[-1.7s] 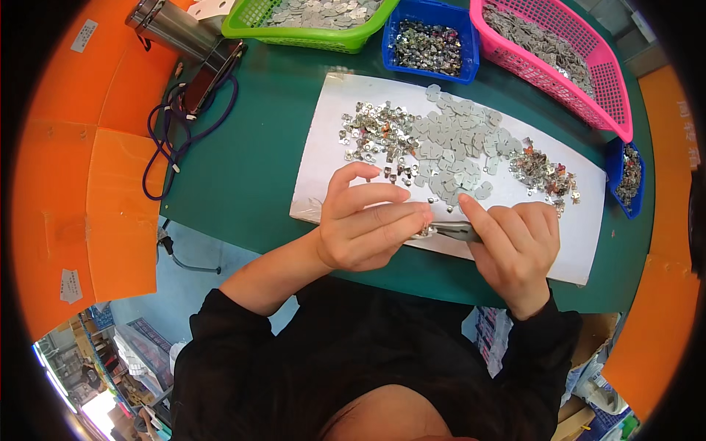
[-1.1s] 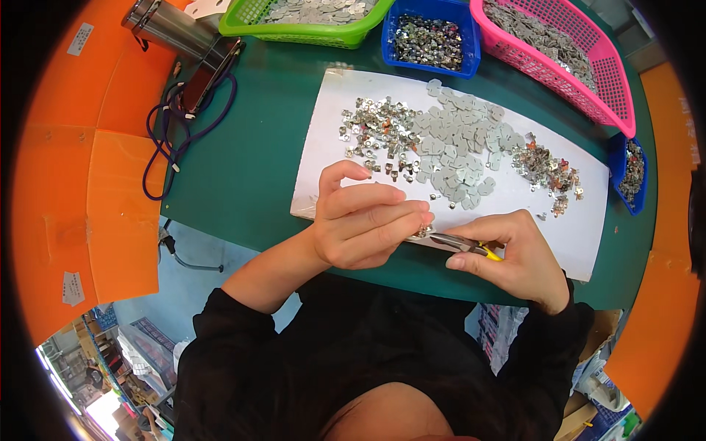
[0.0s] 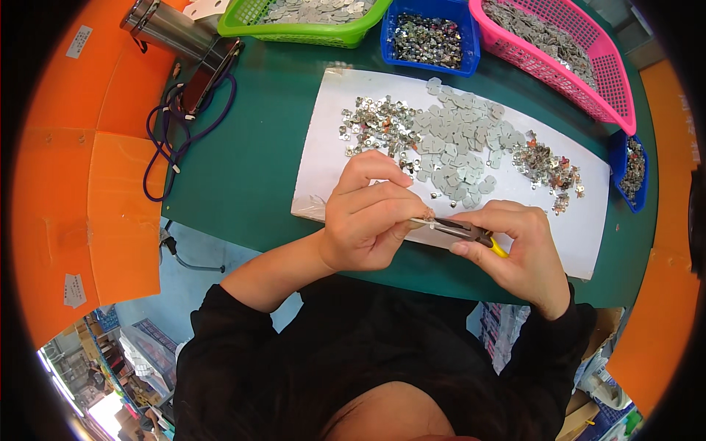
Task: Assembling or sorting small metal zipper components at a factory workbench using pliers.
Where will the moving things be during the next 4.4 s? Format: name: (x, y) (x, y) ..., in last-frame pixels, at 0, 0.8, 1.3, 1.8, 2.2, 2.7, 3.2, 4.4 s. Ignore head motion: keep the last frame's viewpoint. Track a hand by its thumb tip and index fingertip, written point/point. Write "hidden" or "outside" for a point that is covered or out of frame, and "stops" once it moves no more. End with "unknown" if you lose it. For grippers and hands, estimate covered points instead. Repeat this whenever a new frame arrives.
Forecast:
yellow-handled needle-nose pliers: (478, 234) (483, 205) (510, 193) (485, 184) (483, 184) (482, 186) (499, 177) (490, 219)
small gray plate with metal clip: (427, 222) (432, 182) (444, 181) (440, 177) (440, 174) (441, 176) (425, 155) (453, 197)
left hand: (414, 215)/(422, 211) (430, 184)/(439, 200) (432, 180)/(447, 203) (425, 174)/(437, 197) (425, 171)/(438, 191) (425, 168)/(441, 192) (410, 152)/(424, 173) (440, 197)/(451, 205)
right hand: (461, 251)/(459, 223) (476, 210)/(479, 173) (473, 206)/(470, 180) (454, 187)/(452, 179) (455, 184)/(455, 176) (454, 186)/(456, 181) (485, 174)/(489, 170) (469, 203)/(469, 195)

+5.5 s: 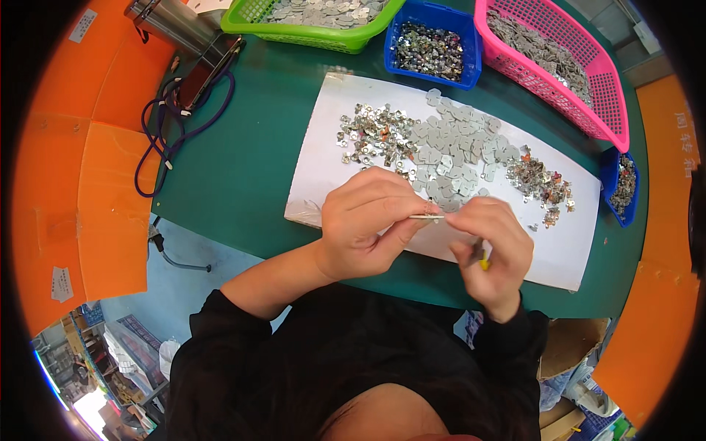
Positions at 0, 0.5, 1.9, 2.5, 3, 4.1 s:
yellow-handled needle-nose pliers: (480, 254) (469, 251) (474, 227) (474, 233) (471, 233) (480, 239)
small gray plate with metal clip: (428, 216) (421, 236) (422, 195) (426, 205) (423, 204) (446, 232)
left hand: (418, 212)/(429, 206) (414, 224)/(425, 218) (420, 198)/(420, 203) (427, 205)/(422, 209) (424, 205)/(420, 208) (425, 227)/(444, 210)
right hand: (452, 233)/(455, 213) (456, 267)/(445, 259) (446, 248)/(467, 233) (455, 242)/(466, 228) (446, 241)/(461, 231) (448, 243)/(461, 221)

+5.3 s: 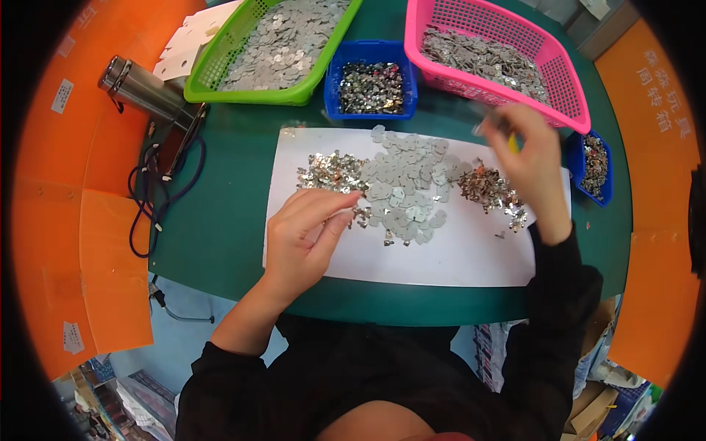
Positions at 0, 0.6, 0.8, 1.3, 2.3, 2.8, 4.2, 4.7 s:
yellow-handled needle-nose pliers: (506, 132) (556, 141) (552, 148) (542, 163) (574, 147) (567, 143) (581, 149) (606, 164)
pink plastic basket of parts: (493, 63) (493, 63) (493, 63) (493, 63) (501, 61) (501, 59) (504, 53) (508, 58)
small gray plate with metal clip: (479, 130) (534, 139) (535, 152) (529, 169) (553, 137) (547, 136) hidden hidden
left hand: (340, 213)/(352, 197) (399, 120)/(406, 103) (439, 132)/(446, 120) (372, 141)/(379, 129) (480, 115)/(482, 102) (483, 104)/(484, 92) (485, 124)/(487, 109) (478, 120)/(488, 106)
right hand: (491, 131)/(495, 126) (544, 138)/(545, 138) (545, 150)/(548, 150) (536, 171)/(538, 165) (558, 140)/(556, 138) (552, 139)/(550, 137) (569, 141)/(565, 139) (602, 153)/(596, 148)

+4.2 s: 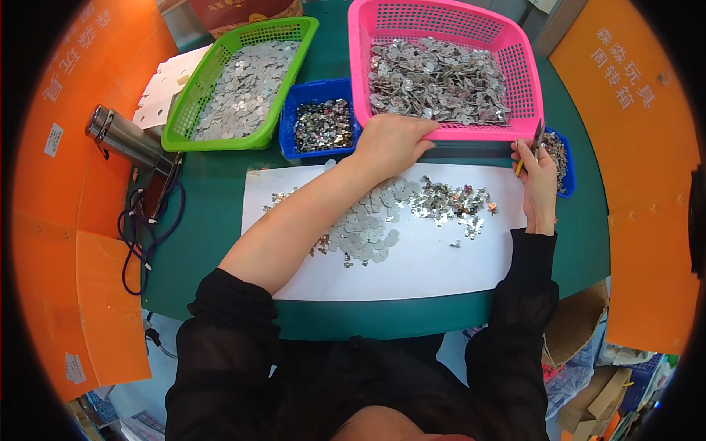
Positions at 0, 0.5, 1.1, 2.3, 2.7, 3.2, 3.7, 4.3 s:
yellow-handled needle-nose pliers: (534, 148) (564, 156) (593, 152) (580, 162) (555, 129) (552, 136) (551, 137) (542, 139)
pink plastic basket of parts: (443, 72) (449, 75) (453, 77) (468, 80) (454, 81) (453, 81) (452, 85) (443, 86)
left hand: (432, 144)/(433, 129) (424, 141)/(433, 126) (424, 140)/(433, 121) (446, 155)/(446, 143) (431, 154)/(432, 143) (429, 162)/(428, 143) (424, 164)/(423, 147) (415, 168)/(414, 151)
right hand: (521, 143)/(517, 141) (558, 146)/(552, 143) (581, 143)/(578, 146) (576, 155)/(574, 157) (541, 124)/(540, 127) (538, 130)/(537, 132) (537, 133)/(537, 135) (531, 135)/(531, 138)

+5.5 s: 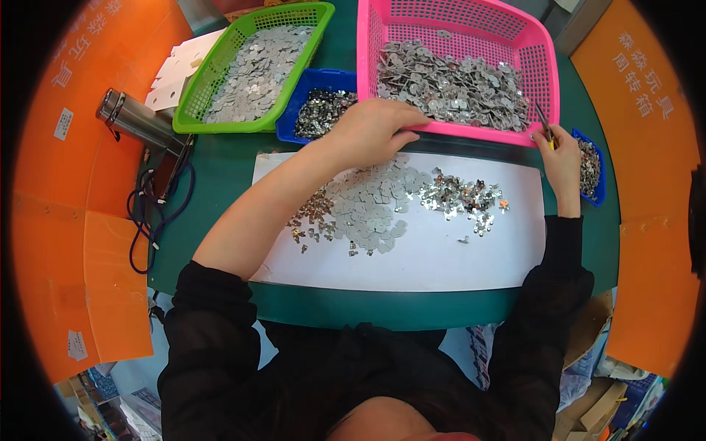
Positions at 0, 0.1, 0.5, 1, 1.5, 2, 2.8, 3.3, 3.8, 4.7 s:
yellow-handled needle-nose pliers: (548, 132) (550, 135) (553, 134) (535, 95) (578, 87) (529, 166) (545, 220) (520, 242) (435, 248) (375, 312)
pink plastic basket of parts: (456, 72) (457, 72) (454, 75) (450, 91) stops
small gray plate with metal clip: hidden hidden hidden hidden hidden hidden hidden hidden (363, 211) (319, 217)
left hand: (414, 138)/(424, 123) (411, 136)/(426, 122) (408, 122)/(422, 108) (437, 157)/(446, 140) (496, 422)/(492, 411) (446, 213)/(456, 176) (274, 204)/(270, 199) (339, 232)/(336, 219) (357, 217)/(356, 202) (312, 221)/(327, 212)
right hand: (537, 131)/(544, 135) (537, 136)/(543, 140) (542, 133)/(548, 137) (521, 92)/(521, 92) (591, 77)/(576, 68) (543, 157)/(522, 159) (535, 207)/(529, 203) (500, 226)/(500, 223) (417, 245)/(412, 236) (373, 297)/(370, 286)

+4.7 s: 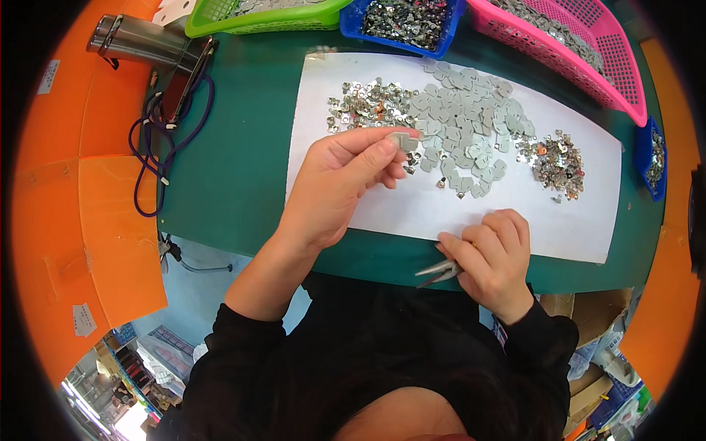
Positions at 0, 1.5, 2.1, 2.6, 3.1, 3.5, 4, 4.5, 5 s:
yellow-handled needle-nose pliers: (451, 269) (547, 215) (532, 248) (533, 220) (508, 202) (508, 190) (518, 204) (521, 219) (522, 231)
small gray plate with metal clip: (404, 141) (510, 189) (493, 217) (471, 186) (463, 186) (458, 175) (469, 195) (467, 215) (465, 232)
left hand: (396, 145)/(414, 135) (494, 184)/(501, 200) (477, 207)/(486, 223) (456, 191)/(471, 185) (453, 188)/(469, 173) (445, 178)/(457, 169) (458, 199)/(462, 197) (456, 213)/(486, 198) (458, 215)/(475, 210)
right hand: (447, 248)/(451, 237) (512, 190)/(518, 189) (484, 210)/(499, 202) (494, 199)/(496, 191) (522, 183)/(520, 162) (522, 174)/(520, 150) (533, 179)/(528, 159) (530, 193)/(533, 171) (521, 196)/(527, 176)

